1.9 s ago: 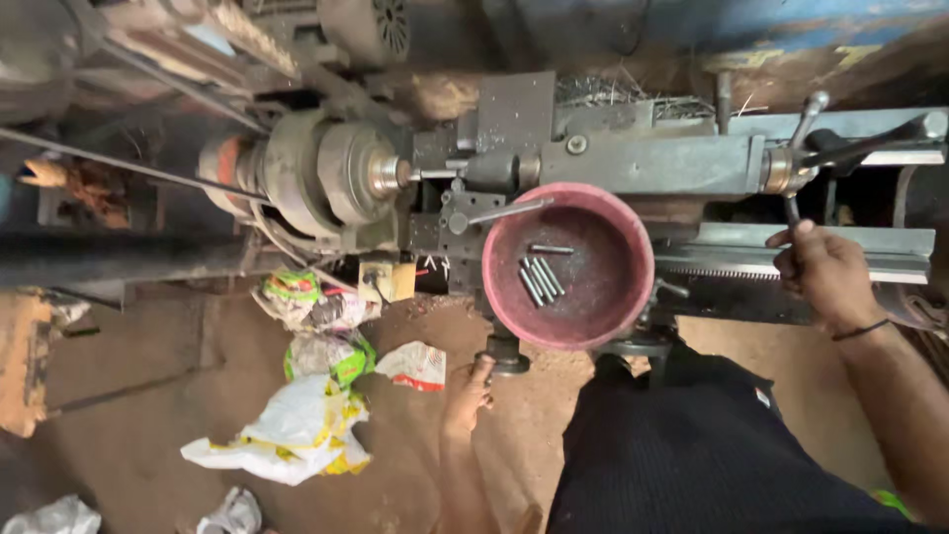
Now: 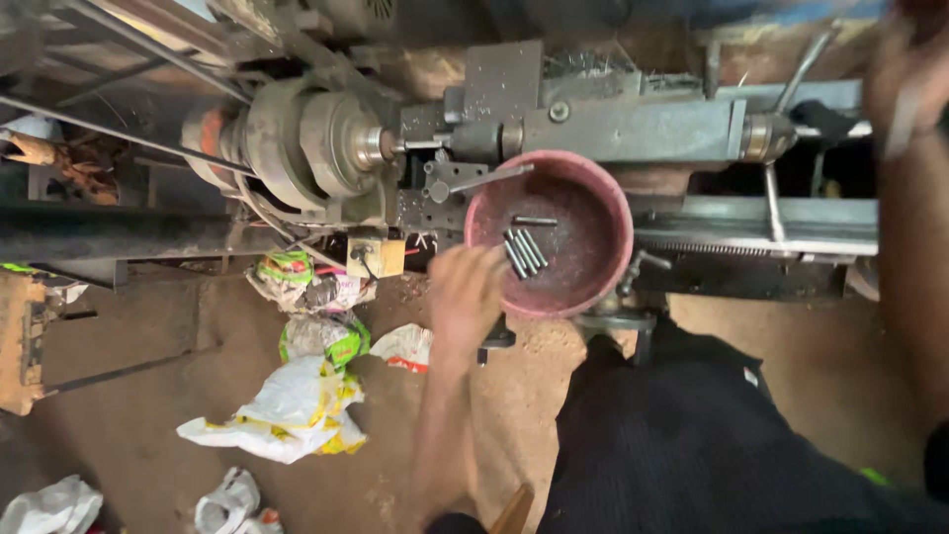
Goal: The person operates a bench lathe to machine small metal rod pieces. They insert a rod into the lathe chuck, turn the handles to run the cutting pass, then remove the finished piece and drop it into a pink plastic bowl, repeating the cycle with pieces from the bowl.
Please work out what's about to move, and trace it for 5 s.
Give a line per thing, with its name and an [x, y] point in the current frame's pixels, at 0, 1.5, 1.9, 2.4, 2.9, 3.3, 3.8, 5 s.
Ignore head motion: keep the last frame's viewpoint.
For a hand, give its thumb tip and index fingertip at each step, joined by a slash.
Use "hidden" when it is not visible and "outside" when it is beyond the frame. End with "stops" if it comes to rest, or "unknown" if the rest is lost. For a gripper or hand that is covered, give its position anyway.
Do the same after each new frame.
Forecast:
spoked metal tailstock handwheel: hidden [775, 127] [773, 131] [777, 126] [776, 128] [775, 127] [774, 124] [801, 122]
short steel rod: [535, 221] [435, 131] [421, 141] [421, 141] [421, 141] [421, 141] [421, 141] hidden
left hand: [493, 273]/[491, 256] [420, 136]/[424, 138] [404, 190]/[390, 171] [478, 327]/[486, 342] [473, 347]/[471, 332] [500, 336]/[447, 328] [431, 334]/[434, 324] [568, 249]/[562, 238]

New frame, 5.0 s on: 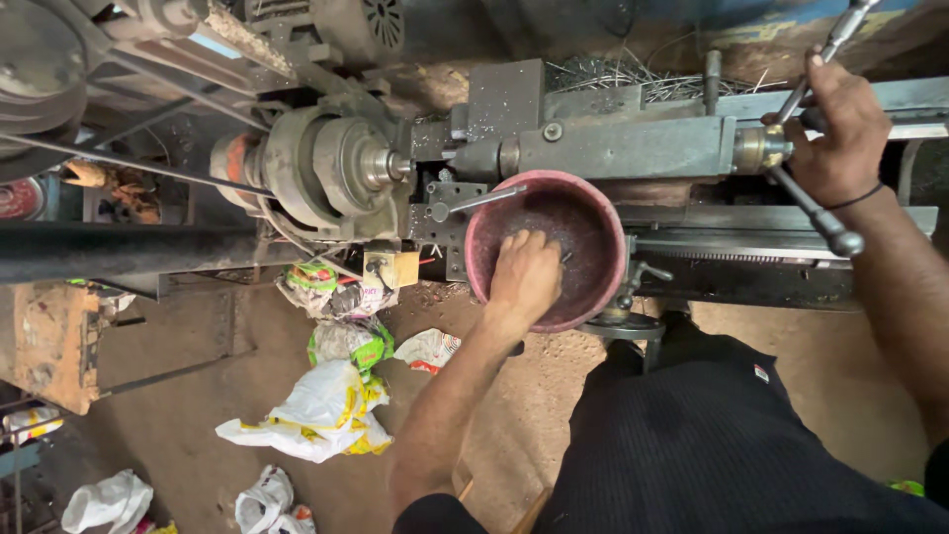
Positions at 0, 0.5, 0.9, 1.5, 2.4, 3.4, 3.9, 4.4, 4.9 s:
small black cross-slide handwheel: [510, 346] [510, 346] [510, 346] [510, 346] [490, 339] [486, 340] [492, 341] stops
short steel rod: hidden [512, 188] [441, 151] [438, 152] [427, 161] [427, 161] [427, 161] hidden hidden
short steel rod: hidden [519, 239] [519, 239] [519, 239] [519, 239] [519, 239] [519, 239] [519, 239] [553, 243]
left hand: [557, 268]/[551, 258] [496, 201]/[493, 185] [416, 155]/[427, 146] [411, 164]/[421, 158] [507, 353]/[501, 360] [496, 346]/[457, 341] [454, 333]/[458, 327] [520, 283]/[524, 268] [536, 241]/[538, 234]
right hand: [775, 112]/[813, 60] [776, 106]/[793, 57] [774, 139]/[764, 108] [809, 206]/[805, 200] [765, 204]/[751, 237] [755, 208]/[741, 235] [729, 168]/[745, 183] [778, 89]/[794, 62] [783, 93]/[800, 69]

